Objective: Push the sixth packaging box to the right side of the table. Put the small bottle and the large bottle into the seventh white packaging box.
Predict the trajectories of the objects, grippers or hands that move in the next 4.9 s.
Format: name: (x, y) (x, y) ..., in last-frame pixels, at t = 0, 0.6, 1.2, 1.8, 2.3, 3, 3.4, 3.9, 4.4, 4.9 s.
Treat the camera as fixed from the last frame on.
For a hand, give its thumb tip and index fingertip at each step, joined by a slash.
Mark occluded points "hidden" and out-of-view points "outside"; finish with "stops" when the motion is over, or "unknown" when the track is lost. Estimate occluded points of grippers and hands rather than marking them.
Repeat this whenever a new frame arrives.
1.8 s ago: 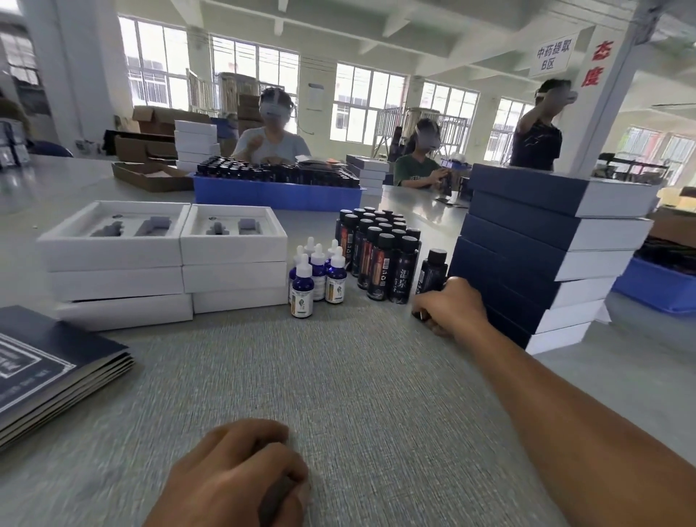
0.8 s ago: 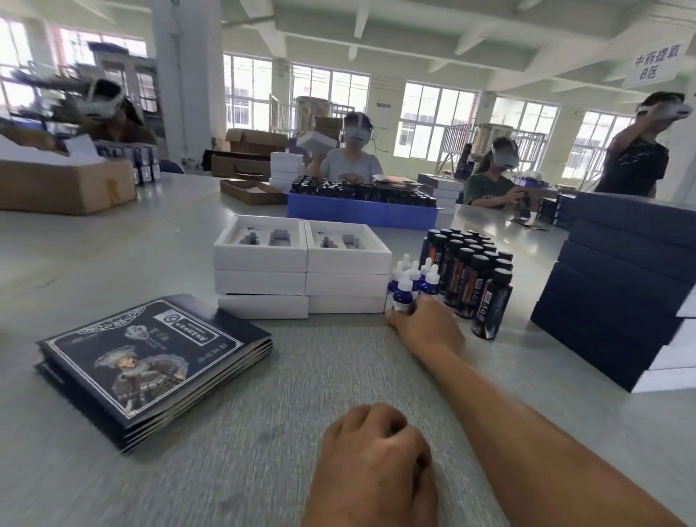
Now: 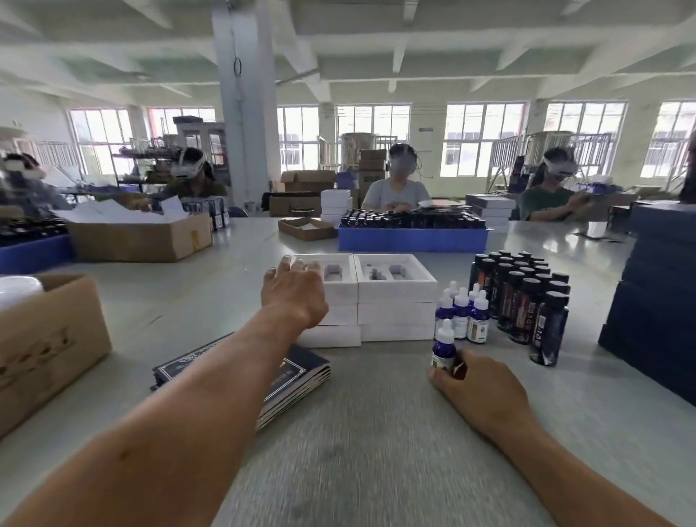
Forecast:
tall black bottle: (549, 329) (549, 329) (549, 329) (549, 329) (549, 329) (549, 329) (549, 329) (549, 329) (549, 320) (481, 374)
small blue dropper bottle: (444, 350) (482, 342) (428, 406) (419, 445) (415, 443) (410, 444) (421, 452) (438, 464) (461, 442) (463, 445)
white foam tray box: (329, 276) (381, 380) (444, 443) (436, 446) (432, 444) (423, 442) (420, 417) (450, 422) (465, 409) (454, 409)
left hand: (318, 293)/(313, 266) (399, 449)/(412, 407) (398, 425)/(410, 403) (392, 423)/(401, 408) (383, 415)/(392, 401) (383, 418)/(395, 414) (434, 462)/(428, 408) (475, 516)/(455, 415) (496, 506)/(470, 451) (495, 487)/(468, 414)
right hand: (429, 363)/(445, 368) (458, 352)/(467, 361) (410, 414)/(426, 373) (409, 412)/(409, 407) (418, 409)/(411, 408) (414, 421)/(400, 419) (409, 424)/(404, 421) (523, 352)/(524, 341) (531, 336)/(556, 339) (468, 387)/(484, 341)

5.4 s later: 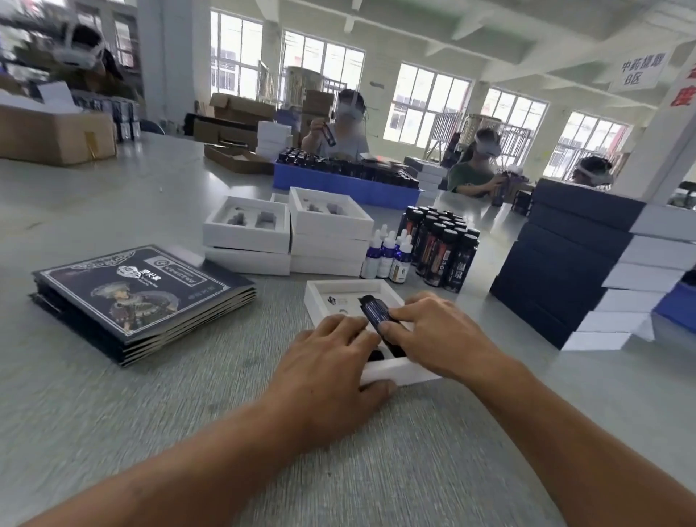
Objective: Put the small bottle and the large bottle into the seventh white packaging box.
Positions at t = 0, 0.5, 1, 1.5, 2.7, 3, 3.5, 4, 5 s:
tall black bottle: (380, 318) (371, 334) (383, 333) (377, 337) (443, 342) (433, 359) (474, 322) (464, 328) (449, 359)
small blue dropper bottle: (375, 354) (382, 360) (386, 363) (381, 371) (463, 378) (478, 396) (493, 346) (471, 352) (476, 392)
white foam tray box: (359, 326) (355, 355) (376, 356) (368, 354) (443, 365) (445, 389) (472, 341) (451, 344) (465, 386)
navy printed box sleeve: (141, 289) (141, 289) (141, 289) (168, 289) (345, 354) (308, 344) (305, 353) (302, 350) (309, 356)
left hand: (397, 381)/(383, 328) (419, 370)/(384, 362) (279, 255)/(276, 241) (103, 251)/(82, 247) (302, 319)/(303, 308) (258, 306)/(270, 294) (259, 324)/(259, 317) (248, 317)/(250, 309) (257, 325)/(254, 308)
right hand: (378, 320)/(383, 319) (381, 350)/(366, 322) (399, 357)/(409, 331) (394, 352)/(403, 330) (478, 367)/(493, 390) (495, 355)/(491, 345) (544, 344)/(534, 341) (528, 347)/(518, 340) (522, 370)/(500, 357)

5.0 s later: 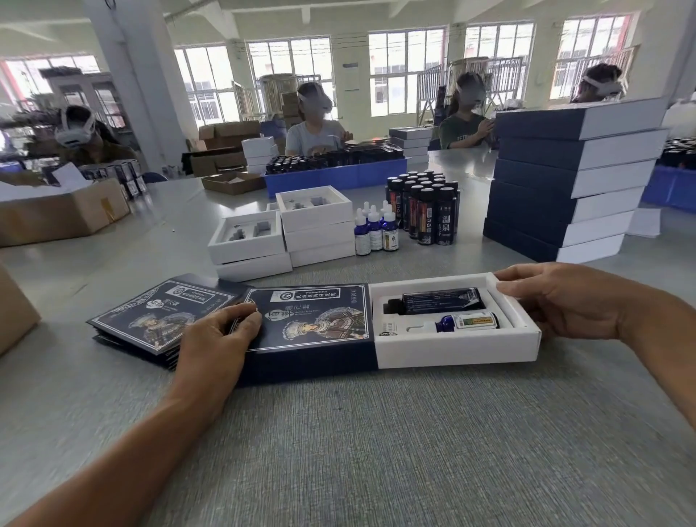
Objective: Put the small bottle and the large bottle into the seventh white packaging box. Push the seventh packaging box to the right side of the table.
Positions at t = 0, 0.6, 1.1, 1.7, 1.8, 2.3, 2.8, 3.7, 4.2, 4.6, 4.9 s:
navy printed box sleeve: (307, 326) (341, 328) (402, 341) (646, 282) (644, 276) (620, 263) (577, 246) (570, 243) stops
white foam tray box: (313, 206) (313, 206) (313, 206) (313, 206) (313, 206) (313, 206) (313, 206) (313, 206) (315, 204) (337, 242) (362, 284)
small blue dropper bottle: (389, 231) (389, 231) (389, 231) (389, 231) (389, 231) (389, 231) (389, 231) (389, 231) (391, 227) (402, 222) (409, 223)
left hand: (261, 313)/(257, 301) (311, 321)/(294, 296) (364, 316)/(361, 289) (381, 336)/(369, 306) (382, 337)/(371, 308) (397, 344)/(387, 313) (400, 342)/(398, 321) (379, 334)/(388, 316) (317, 225)/(300, 202) (352, 320)/(347, 284) (381, 317)/(374, 286)
right hand: (496, 292)/(480, 288) (392, 310)/(391, 324) (414, 330)/(428, 290) (673, 273)/outside (671, 267)/outside (645, 257)/(677, 276) (596, 237)/(622, 255) (389, 245)/(407, 241) (380, 233)/(394, 233) (387, 231)/(402, 242) (397, 232)/(402, 240)

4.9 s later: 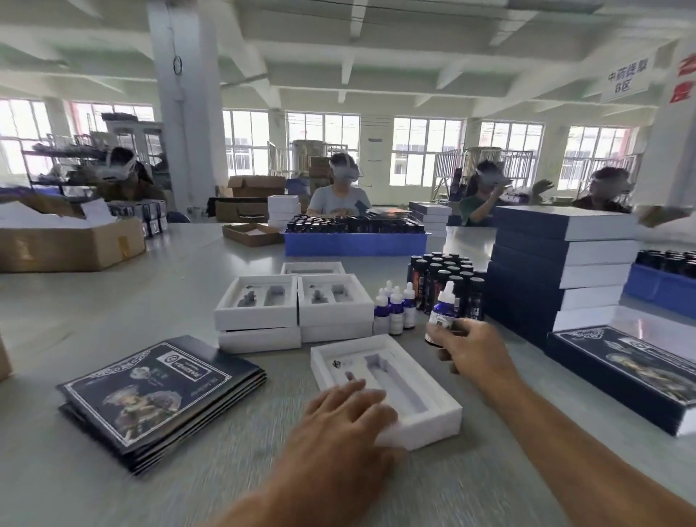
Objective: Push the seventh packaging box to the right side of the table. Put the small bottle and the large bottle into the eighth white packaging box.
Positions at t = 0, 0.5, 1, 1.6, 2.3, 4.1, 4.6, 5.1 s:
white foam tray box: (386, 389) (372, 397) (374, 397) (374, 388) (398, 389) (368, 393) (391, 430) (352, 453)
small blue dropper bottle: (442, 317) (366, 402) (364, 404) (380, 417) (383, 410) hidden (388, 442) (367, 469)
tall black bottle: (475, 300) (475, 300) (475, 300) (475, 300) (474, 306) (393, 382) (387, 404) (357, 423)
navy printed box sleeve: (158, 389) (158, 389) (158, 389) (158, 389) (158, 389) (158, 389) (158, 389) (180, 382)
left hand: (409, 443)/(400, 394) (343, 399)/(337, 365) (354, 399)/(351, 365) (413, 455)/(387, 365) (414, 452)/(400, 412) (405, 449)/(389, 389) (335, 378)/(333, 358) (128, 363)/(106, 373)
right hand: (427, 325)/(431, 335) (347, 395)/(359, 368) (348, 403)/(362, 409) (374, 402)/(375, 395) (461, 329)/(483, 320) (389, 395)/(394, 389) (400, 419)/(389, 394) (380, 436)/(363, 397)

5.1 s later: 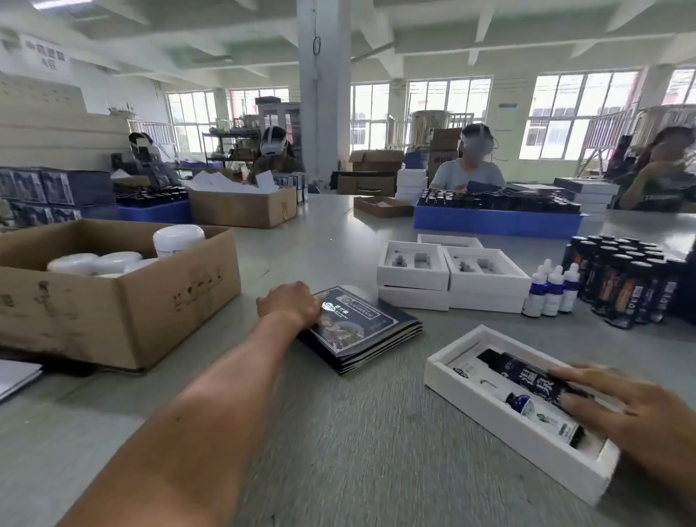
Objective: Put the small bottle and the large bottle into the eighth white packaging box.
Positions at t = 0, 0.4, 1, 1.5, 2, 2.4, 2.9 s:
white foam tray box: (522, 404) (526, 405) (657, 427) (673, 455) (673, 417) (651, 418) (662, 447)
small blue dropper bottle: (543, 418) (546, 419) (682, 442) outside outside (679, 428) (676, 456)
tall black bottle: (530, 379) (538, 380) (664, 402) (670, 422) outside (681, 402) (661, 420)
navy printed box sleeve: (353, 318) (376, 327) (491, 358) (467, 367) (449, 367) (442, 362) (440, 368)
left hand: (321, 296)/(304, 302) (350, 287)/(331, 272) (490, 294)/(475, 286) (466, 335)/(457, 323) (415, 323)/(407, 323) (400, 324)/(393, 323) (397, 326)/(392, 326)
right hand: (556, 396)/(539, 358) (560, 409)/(547, 376) outside outside outside outside outside

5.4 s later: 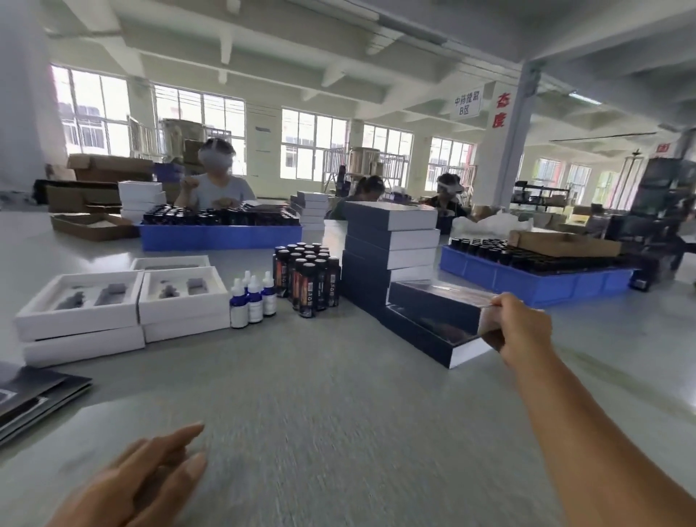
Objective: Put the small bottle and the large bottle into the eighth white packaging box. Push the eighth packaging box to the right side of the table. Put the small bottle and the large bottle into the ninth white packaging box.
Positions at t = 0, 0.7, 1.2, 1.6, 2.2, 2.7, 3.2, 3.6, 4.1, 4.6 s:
navy printed box sleeve: (444, 304) (420, 305) stops
white foam tray box: (84, 302) (84, 302) (84, 302) (95, 296) (92, 301) (195, 403) (192, 423) (184, 420) (196, 398) (245, 370)
small blue dropper bottle: (269, 297) (269, 297) (269, 297) (269, 297) (276, 296) (287, 327) (183, 412) (183, 440) (185, 443) (231, 395)
left hand: (185, 465)/(196, 435) (216, 488)/(226, 464) (206, 469)/(222, 430) (95, 327)/(85, 289) (76, 327)/(88, 295) outside/(234, 473) (195, 489)/(177, 389) (193, 492)/(167, 381) (218, 479)/(201, 369) (252, 419)/(253, 364)
right hand: (490, 298)/(507, 308) (416, 291)/(424, 321) (280, 351)/(299, 361) (272, 314)/(285, 289) (279, 311)/(286, 303) (279, 346)/(285, 329) (159, 411)/(183, 377) (162, 432)/(168, 423) (183, 418)/(189, 421) (301, 313)/(316, 311)

